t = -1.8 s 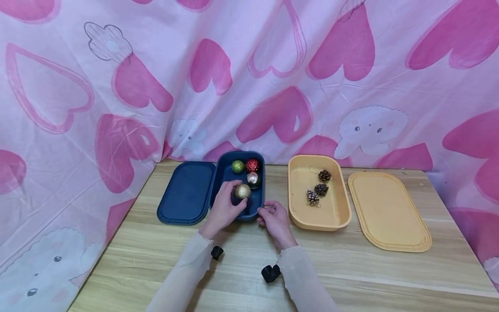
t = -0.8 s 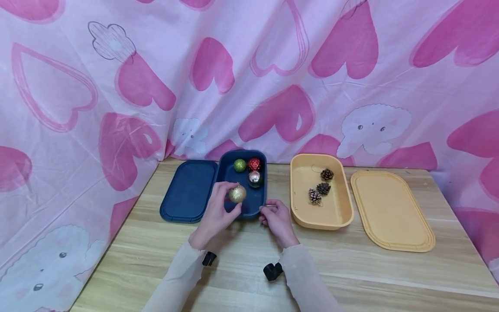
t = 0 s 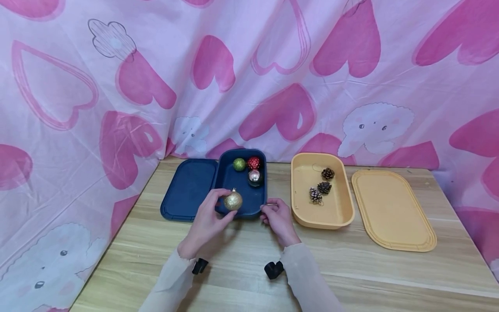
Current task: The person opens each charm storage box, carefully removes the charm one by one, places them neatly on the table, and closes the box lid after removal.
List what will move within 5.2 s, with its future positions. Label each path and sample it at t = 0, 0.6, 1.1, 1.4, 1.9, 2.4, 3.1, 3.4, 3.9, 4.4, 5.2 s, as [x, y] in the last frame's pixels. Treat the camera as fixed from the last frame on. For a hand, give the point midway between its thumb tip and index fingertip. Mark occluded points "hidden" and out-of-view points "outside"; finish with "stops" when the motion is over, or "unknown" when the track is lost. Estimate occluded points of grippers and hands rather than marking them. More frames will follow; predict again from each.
gold glitter ball ornament: [233, 201] [222, 204] [221, 210] [221, 215] [225, 225] [226, 240] [226, 245] [226, 244] [227, 242] [227, 241] [230, 238]
left hand: [234, 204] [222, 208] [221, 213] [221, 220] [223, 230] [226, 243] [226, 248] [226, 248] [227, 244] stops

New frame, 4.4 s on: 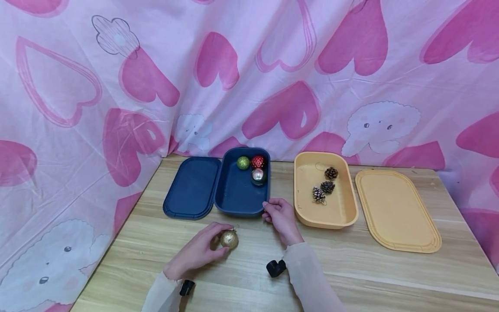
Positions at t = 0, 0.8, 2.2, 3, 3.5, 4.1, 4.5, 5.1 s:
left hand: [231, 241] [232, 240] [228, 227] [234, 192] [234, 170] [241, 166] [244, 167] [246, 169]

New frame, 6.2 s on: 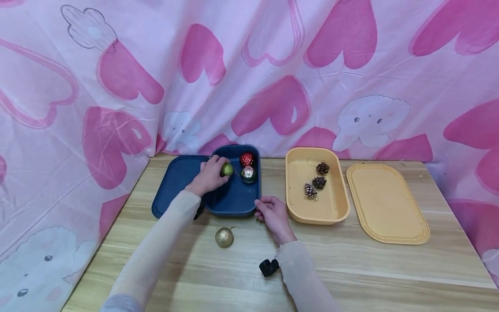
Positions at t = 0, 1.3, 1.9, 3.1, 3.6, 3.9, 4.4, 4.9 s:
green glitter ball ornament: [226, 170] [225, 173] [222, 186] [235, 215] [237, 222] [242, 227] [244, 230] [247, 234]
left hand: [229, 169] [227, 173] [225, 188] [236, 218] [238, 225] [242, 230] [245, 233] [248, 236]

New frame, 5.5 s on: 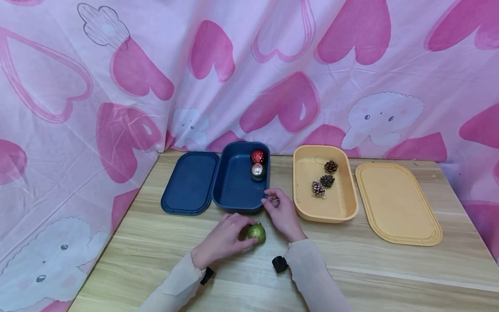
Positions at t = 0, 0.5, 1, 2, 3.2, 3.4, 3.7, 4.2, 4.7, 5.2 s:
left hand: [257, 236] [259, 238] [259, 238] [260, 235] [256, 231] [253, 227] [240, 211] [225, 190] stops
right hand: [264, 197] [264, 197] [264, 197] [265, 196] [264, 197] [264, 197] [264, 197] [264, 197] [263, 188] [259, 179]

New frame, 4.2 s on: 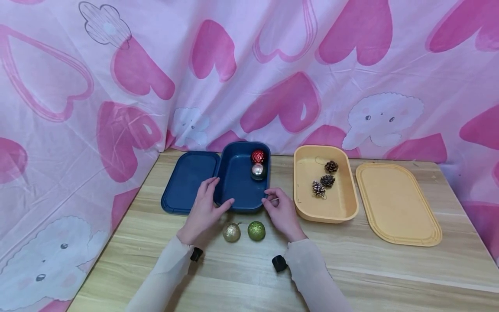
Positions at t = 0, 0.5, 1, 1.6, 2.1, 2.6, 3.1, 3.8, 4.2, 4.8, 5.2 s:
shiny champagne ball ornament: [258, 171] [258, 171] [258, 171] [254, 174] [254, 182] [253, 183] [252, 183] [251, 181] [252, 179] [257, 173] [263, 173]
right hand: [264, 197] [264, 188] [260, 179] [253, 177] [253, 181] [252, 182] [252, 183] [250, 181] [250, 178] [254, 171] [260, 173]

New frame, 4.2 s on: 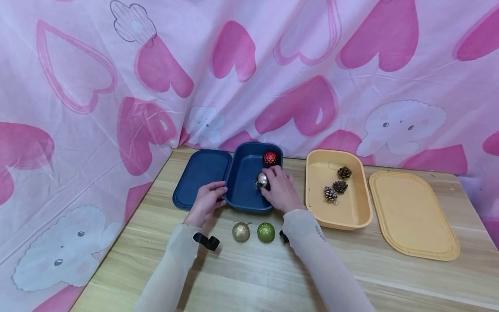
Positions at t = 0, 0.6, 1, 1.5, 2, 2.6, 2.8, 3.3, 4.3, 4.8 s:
shiny champagne ball ornament: [264, 179] [270, 174] [276, 174] [284, 180] [293, 187] [299, 204] [297, 210] [297, 222] [302, 234] [303, 236]
right hand: [262, 178] [267, 172] [273, 174] [282, 181] [294, 189] [301, 205] [299, 211] [297, 223] [301, 233] [302, 235]

